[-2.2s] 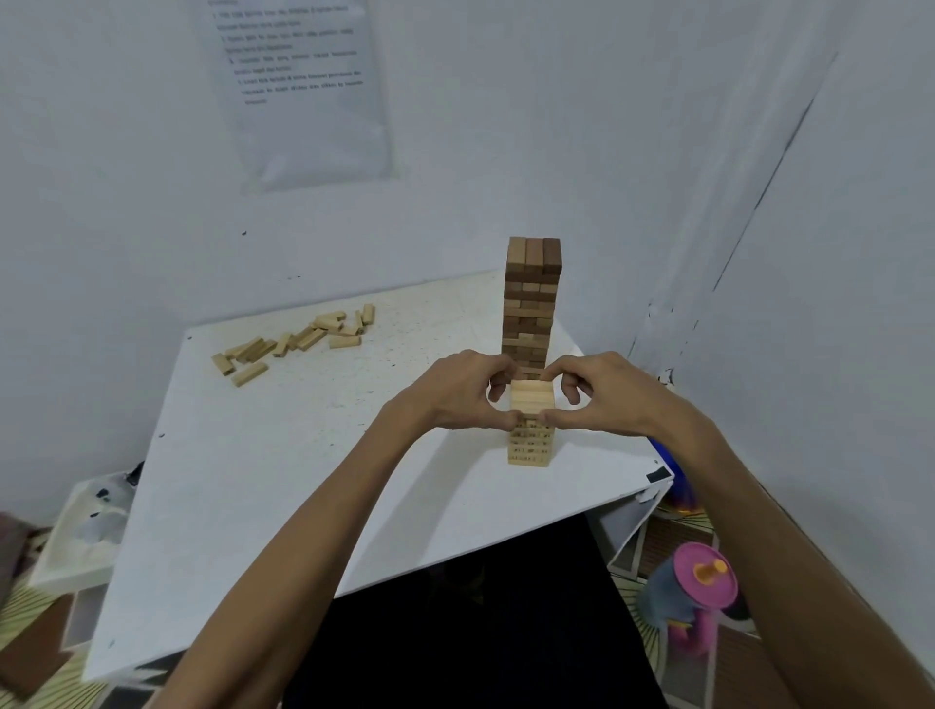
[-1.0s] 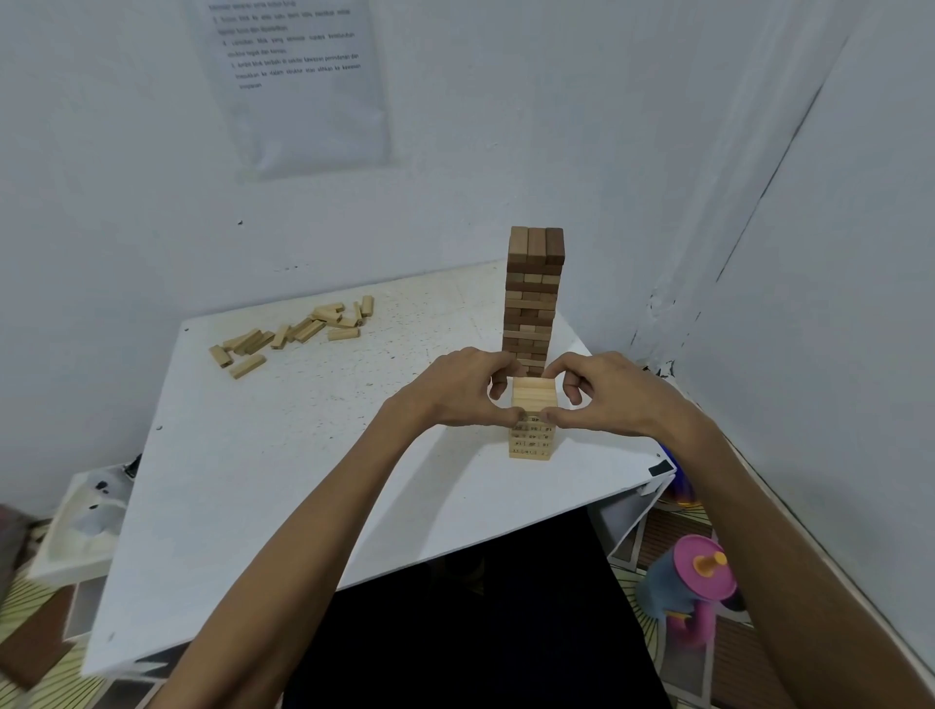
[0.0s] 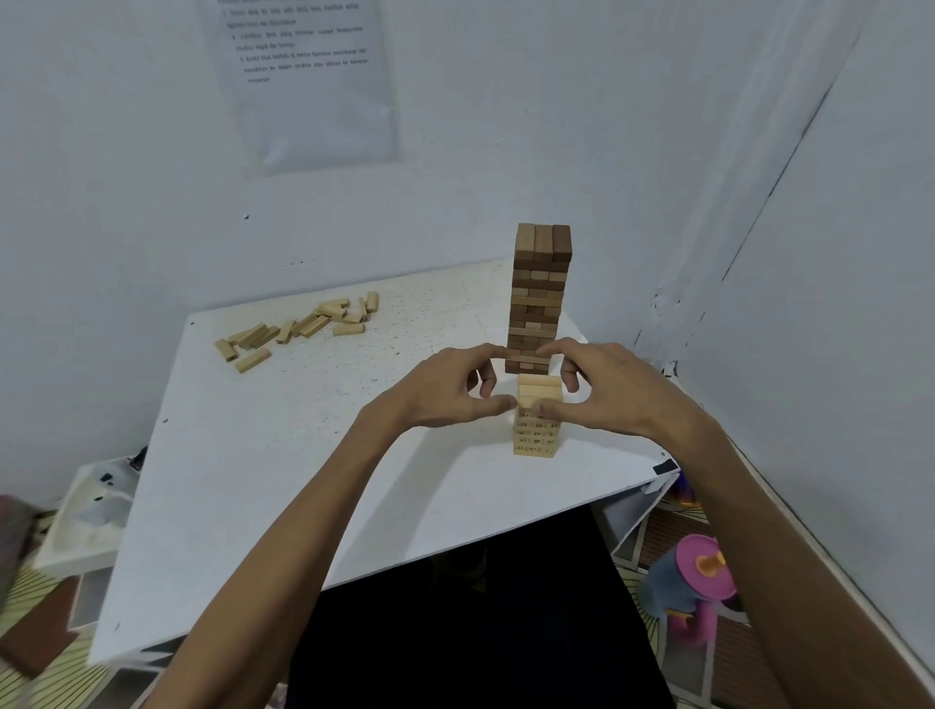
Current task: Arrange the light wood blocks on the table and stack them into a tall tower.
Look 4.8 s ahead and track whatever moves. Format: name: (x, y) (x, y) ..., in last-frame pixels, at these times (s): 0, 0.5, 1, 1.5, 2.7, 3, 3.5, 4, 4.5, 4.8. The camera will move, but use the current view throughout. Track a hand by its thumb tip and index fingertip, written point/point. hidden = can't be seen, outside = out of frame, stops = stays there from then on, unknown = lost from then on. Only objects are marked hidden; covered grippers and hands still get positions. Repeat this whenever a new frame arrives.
row of three light wood blocks: hidden hidden hidden (353, 315) (376, 463) (379, 467) (362, 463) (363, 468) (369, 468) (377, 469)
left hand: (513, 398)/(512, 357) (385, 379)/(395, 365) (329, 349)/(333, 335) (339, 336)/(337, 310) (357, 481)/(341, 438) (358, 473)/(348, 440) (333, 471)/(319, 445) (334, 470)/(317, 445) (338, 484)/(335, 434) (361, 493)/(351, 425)
right hand: (534, 405)/(538, 350) (411, 383)/(409, 358) (362, 338)/(366, 329) (362, 319)/(357, 274) (378, 483)/(372, 403) (387, 482)/(384, 442) (362, 476)/(359, 451) (360, 483)/(357, 458) (383, 488)/(388, 429) (385, 484)/(380, 440)

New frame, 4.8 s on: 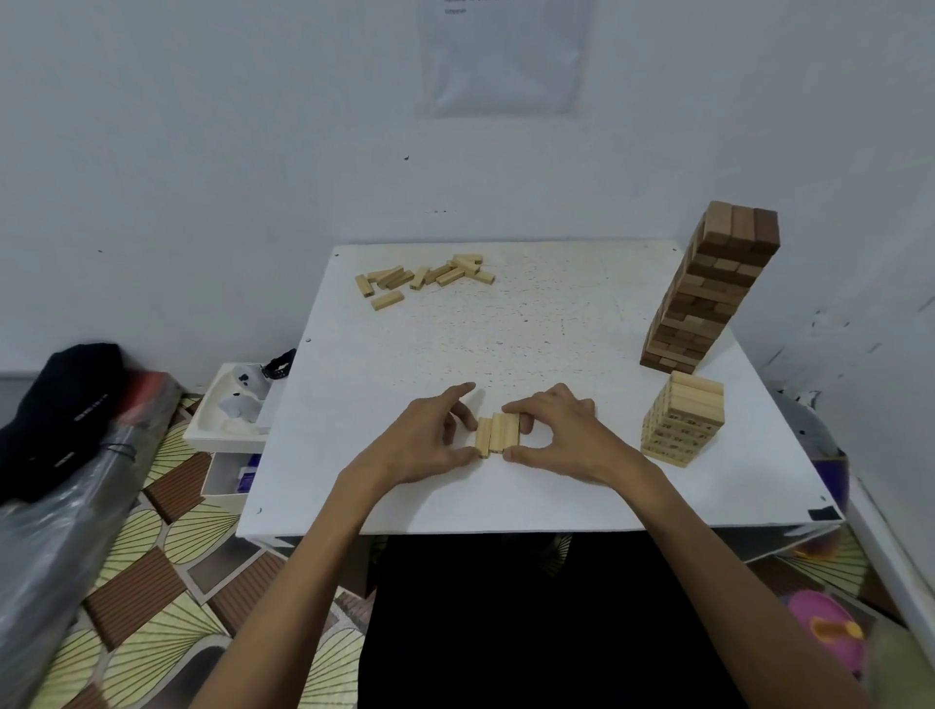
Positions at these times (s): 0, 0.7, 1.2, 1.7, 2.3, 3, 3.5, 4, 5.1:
row of three light wood blocks: (498, 433) (499, 434) (500, 435) (498, 429) (580, 367) (700, 386) stops
left hand: (480, 453)/(479, 383) (495, 457)/(493, 419) (499, 456)/(494, 415) (497, 447)/(492, 412) (576, 389)/(574, 344) (697, 405)/(692, 364) (697, 404)/(691, 365) (698, 407)/(691, 367) (691, 406)/(685, 373)
right hand: (505, 449)/(503, 405) (502, 454)/(501, 413) (505, 457)/(502, 413) (505, 449)/(499, 405) (585, 393)/(583, 341) (701, 414)/(702, 361) (701, 415)/(704, 365) stops

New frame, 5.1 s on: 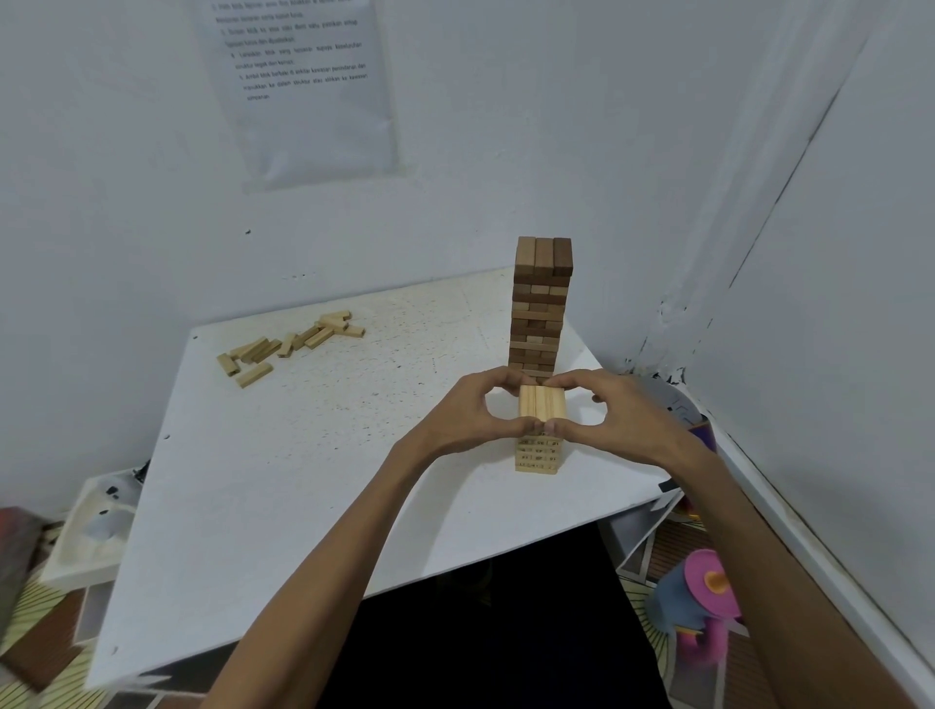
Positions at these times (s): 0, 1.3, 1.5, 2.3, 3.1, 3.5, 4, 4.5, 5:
row of three light wood blocks: hidden hidden hidden hidden (331, 334) (338, 392) (351, 483) (369, 474) (363, 477)
left hand: (536, 420)/(531, 390) (494, 415)/(502, 383) (442, 413)/(449, 379) (302, 364)/(302, 349) (313, 349)/(301, 329) (308, 406)/(299, 379) (319, 489)/(310, 458) (351, 478)/(345, 440) (358, 500)/(340, 459)
right hand: (550, 425)/(547, 382) (522, 402)/(513, 356) (459, 396)/(452, 349) (332, 356)/(334, 336) (353, 335)/(349, 309) (365, 398)/(362, 356) (377, 489)/(366, 444) (385, 487)/(382, 455) (378, 484)/(372, 439)

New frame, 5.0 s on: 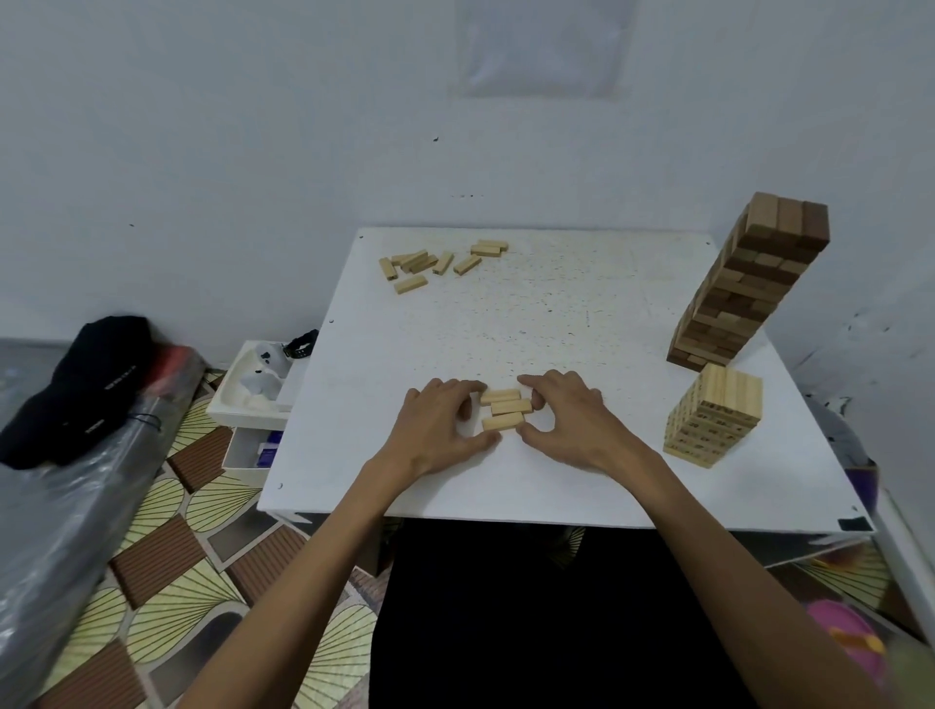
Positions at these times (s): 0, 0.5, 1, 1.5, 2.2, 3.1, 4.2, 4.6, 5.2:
row of three light wood blocks: (504, 409) (505, 407) (503, 407) (514, 393) (676, 345) (739, 383) stops
left hand: (496, 429)/(484, 386) (500, 427)/(493, 390) (493, 426)/(490, 394) (504, 416)/(498, 384) (659, 364)/(659, 326) (719, 399)/(714, 362) (723, 402)/(724, 371) (717, 403)/(730, 354) (686, 359)/(694, 326)
right hand: (519, 420)/(518, 375) (522, 424)/(507, 392) (521, 425)/(507, 396) (521, 417)/(519, 377) (688, 373)/(687, 320) (742, 410)/(751, 359) (745, 408)/(754, 359) (742, 412)/(755, 355) (708, 376)/(718, 321)

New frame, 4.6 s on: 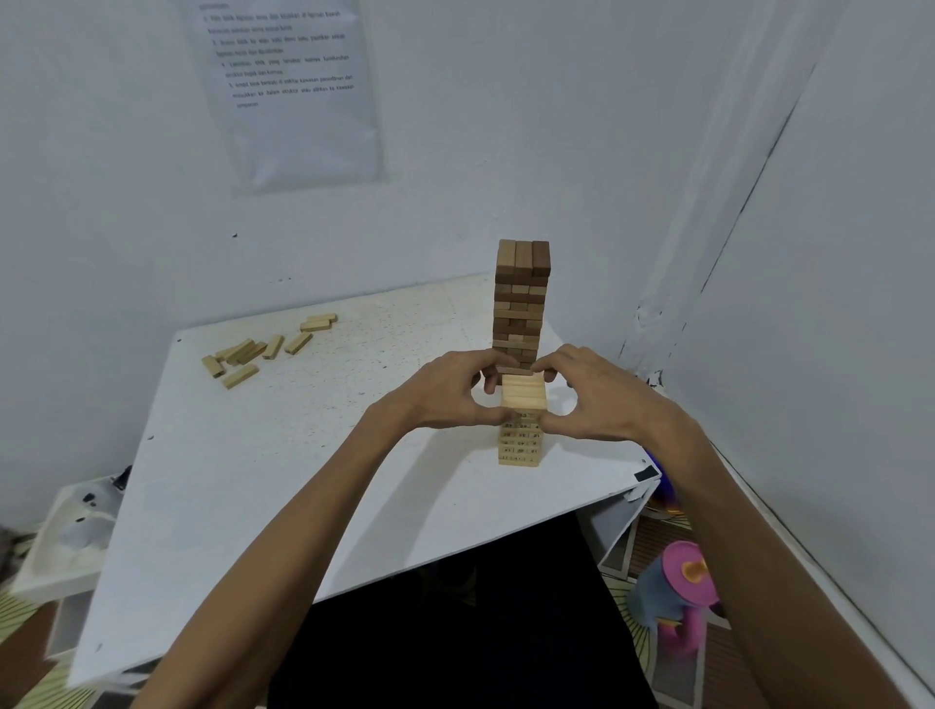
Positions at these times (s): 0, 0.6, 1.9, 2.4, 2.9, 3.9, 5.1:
row of three light wood blocks: (311, 327) (311, 327) (304, 325) (318, 355) (337, 451) (347, 476) (348, 479)
left hand: (512, 412)/(515, 369) (471, 383)/(477, 354) (293, 342)/(285, 321) (290, 371)/(279, 336) (305, 460)/(292, 421) (345, 495)/(341, 459) (348, 497)/(341, 462)
right hand: (531, 414)/(532, 364) (490, 393)/(491, 346) (317, 331)/(311, 311) (333, 364)/(333, 320) (360, 461)/(342, 398) (351, 497)/(347, 456) (354, 497)/(347, 458)

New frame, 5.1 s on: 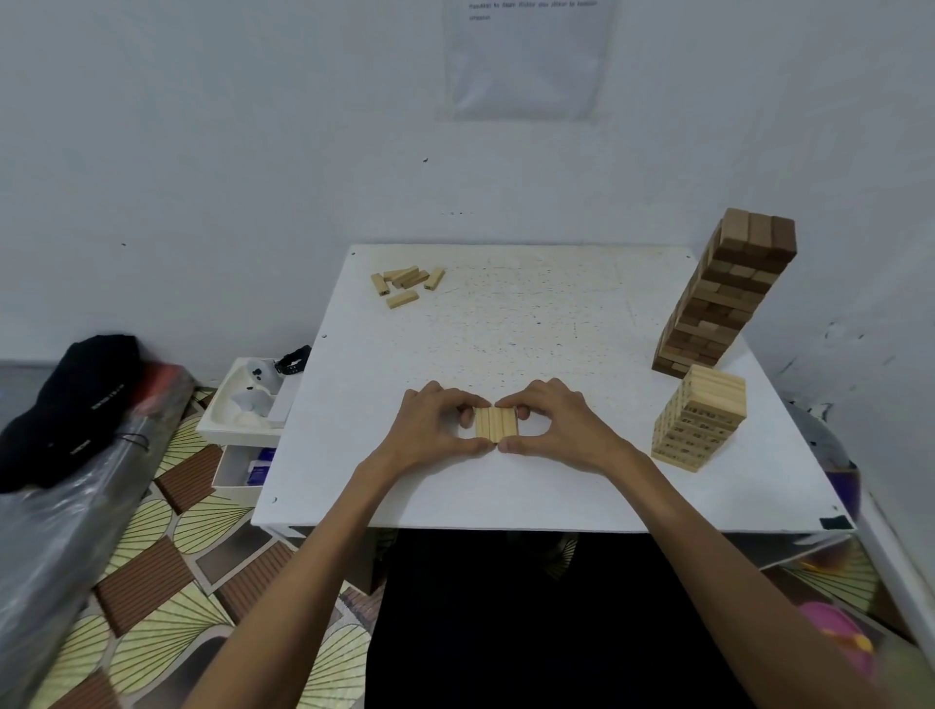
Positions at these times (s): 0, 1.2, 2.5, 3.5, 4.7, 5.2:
row of three light wood blocks: (495, 424) (591, 350) (727, 378) (724, 381) (725, 383) hidden
left hand: (494, 441)/(490, 406) (587, 370)/(586, 328) (713, 396)/(711, 361) (710, 399)/(710, 366) (683, 403)/(691, 359) (558, 341)/(565, 320)
right hand: (499, 443)/(497, 403) (595, 371)/(591, 325) (728, 402)/(729, 355) (724, 406)/(724, 362) (732, 407)/(737, 346) (586, 340)/(582, 306)

